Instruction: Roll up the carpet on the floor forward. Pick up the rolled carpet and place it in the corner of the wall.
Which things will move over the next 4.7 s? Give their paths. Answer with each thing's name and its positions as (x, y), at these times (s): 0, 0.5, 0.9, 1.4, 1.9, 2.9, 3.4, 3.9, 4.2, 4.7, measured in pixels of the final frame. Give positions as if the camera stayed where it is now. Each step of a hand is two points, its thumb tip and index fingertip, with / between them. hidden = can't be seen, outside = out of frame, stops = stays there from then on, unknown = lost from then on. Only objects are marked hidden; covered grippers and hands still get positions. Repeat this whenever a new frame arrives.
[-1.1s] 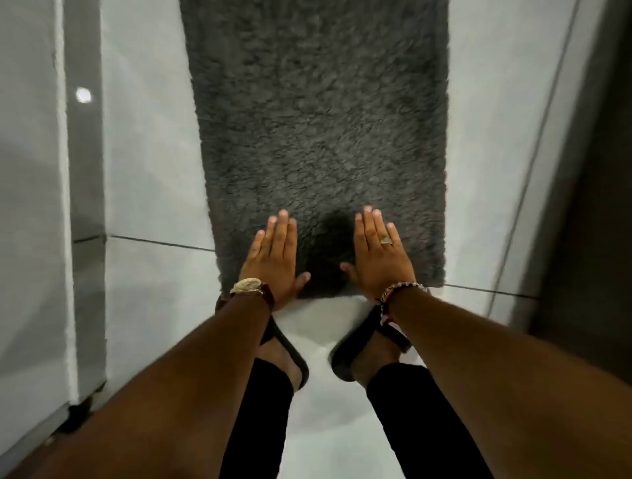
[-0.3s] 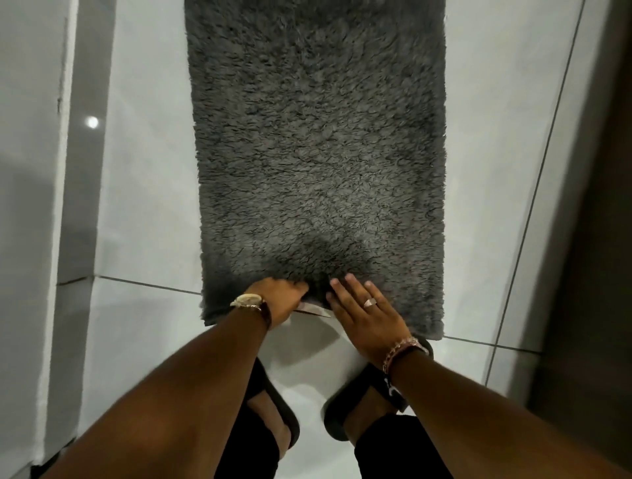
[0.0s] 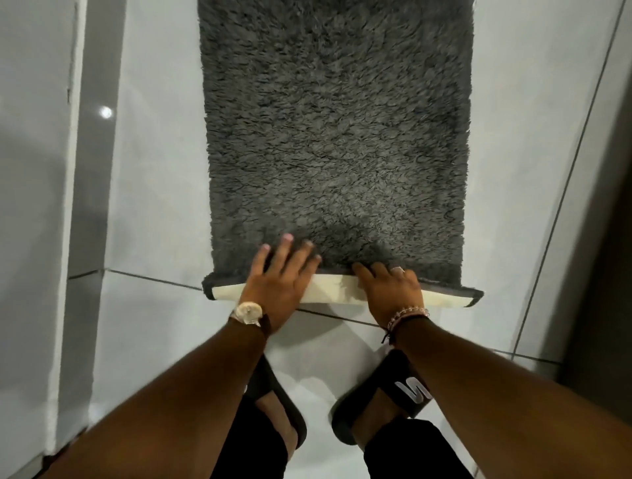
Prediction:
gray shaggy carpet with cream backing: (336, 148) (337, 121) (334, 112) (327, 83) (335, 53) outside outside outside outside outside
left hand: (298, 284)/(311, 260) (307, 292)/(310, 245) (319, 215)/(294, 177) (318, 191)/(300, 162) (315, 138)/(290, 101) (324, 37)/outside outside outside outside outside
right hand: (366, 287)/(357, 267) (361, 267)/(361, 252) (350, 251)/(357, 210) (350, 248)/(372, 185) (346, 151)/(352, 99) outside outside outside outside unknown

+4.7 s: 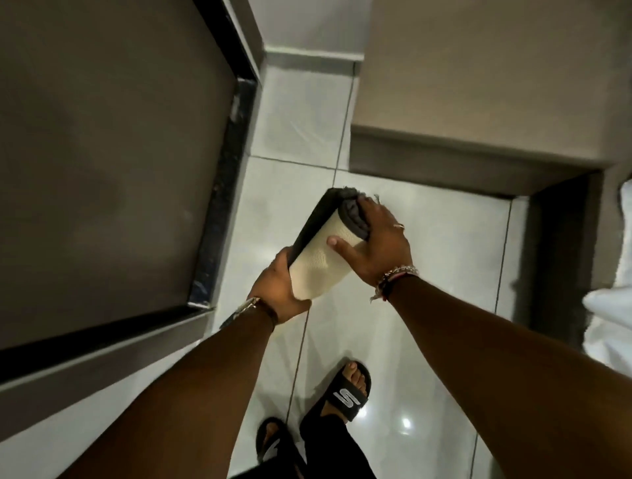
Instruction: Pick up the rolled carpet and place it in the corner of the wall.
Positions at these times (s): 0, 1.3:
gray shaggy carpet with cream backing: (324, 247) outside
left hand: (317, 301)/(297, 254) outside
right hand: (329, 236)/(361, 198) outside

